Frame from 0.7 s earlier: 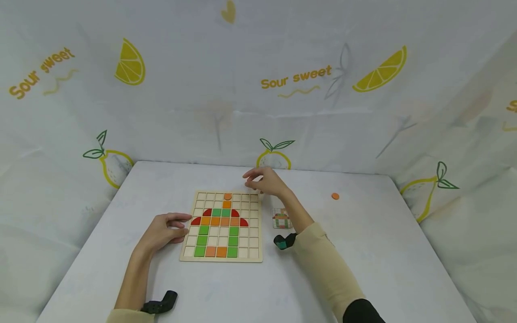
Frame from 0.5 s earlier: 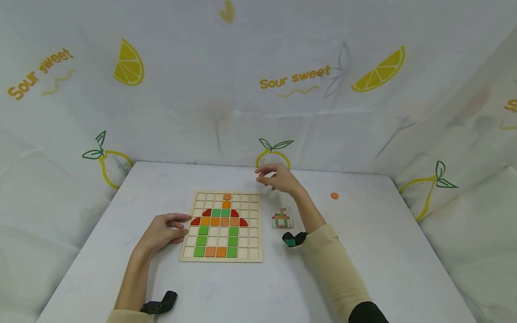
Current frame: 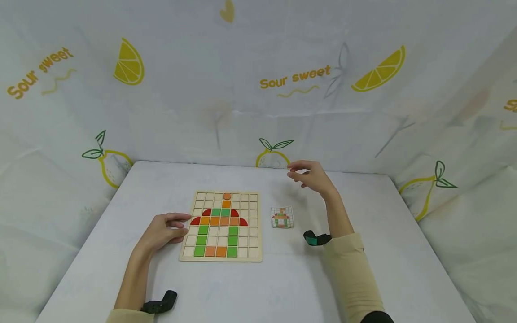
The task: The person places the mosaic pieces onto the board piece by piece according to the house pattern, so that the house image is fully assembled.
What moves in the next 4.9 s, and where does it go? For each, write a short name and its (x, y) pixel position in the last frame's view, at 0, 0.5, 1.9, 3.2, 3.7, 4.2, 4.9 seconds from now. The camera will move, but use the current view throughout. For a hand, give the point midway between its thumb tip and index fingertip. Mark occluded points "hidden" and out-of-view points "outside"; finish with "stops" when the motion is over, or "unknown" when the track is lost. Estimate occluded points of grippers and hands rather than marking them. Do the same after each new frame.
round orange mosaic piece: hidden hidden (334, 195) (334, 196) (330, 195) (310, 189) (270, 185)
right hand: (295, 172) (328, 178) (341, 196) (340, 197) (335, 197) (314, 191) (274, 187)

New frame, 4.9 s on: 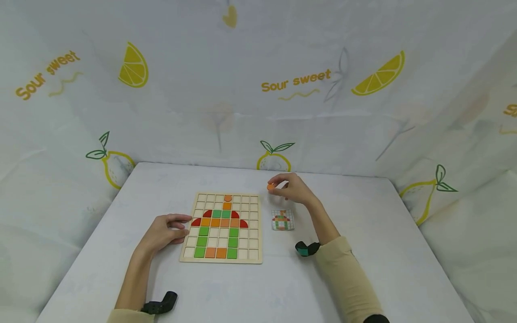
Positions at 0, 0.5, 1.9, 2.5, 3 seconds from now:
round orange mosaic piece: (271, 187) (248, 189) (237, 198) stops
right hand: (274, 189) (252, 191) (273, 185) (273, 194) (245, 201)

